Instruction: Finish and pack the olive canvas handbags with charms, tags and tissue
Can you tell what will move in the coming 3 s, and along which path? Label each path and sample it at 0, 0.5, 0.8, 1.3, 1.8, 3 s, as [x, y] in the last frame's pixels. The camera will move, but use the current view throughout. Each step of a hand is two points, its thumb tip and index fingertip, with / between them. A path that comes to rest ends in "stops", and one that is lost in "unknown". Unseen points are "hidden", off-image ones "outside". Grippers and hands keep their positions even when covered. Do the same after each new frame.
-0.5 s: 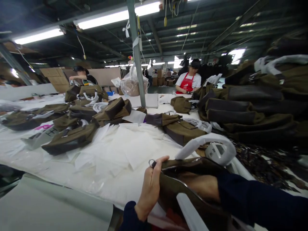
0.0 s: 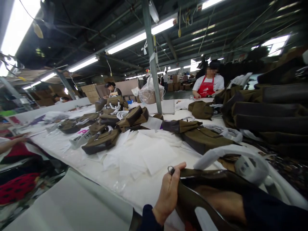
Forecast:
olive canvas handbag with white-wrapped handles: [217, 202] [223, 202] [228, 202] [215, 194] [211, 196] [213, 203]
left hand: [177, 168]/[184, 163] [187, 169]/[182, 156] [176, 150]/[176, 148] [208, 175]/[211, 172] [208, 173]/[211, 177] [197, 186]/[204, 162]

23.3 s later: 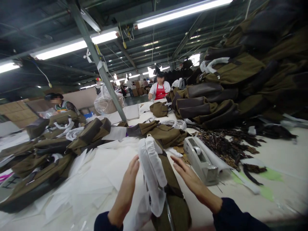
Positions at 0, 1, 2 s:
olive canvas handbag with white-wrapped handles: [164, 192] [161, 182] [155, 192]
left hand: [134, 159]/[142, 153] [145, 158]/[139, 148] [145, 168]/[146, 166]
right hand: [175, 163]/[170, 158] [169, 153]/[170, 154] [173, 147]/[176, 159]

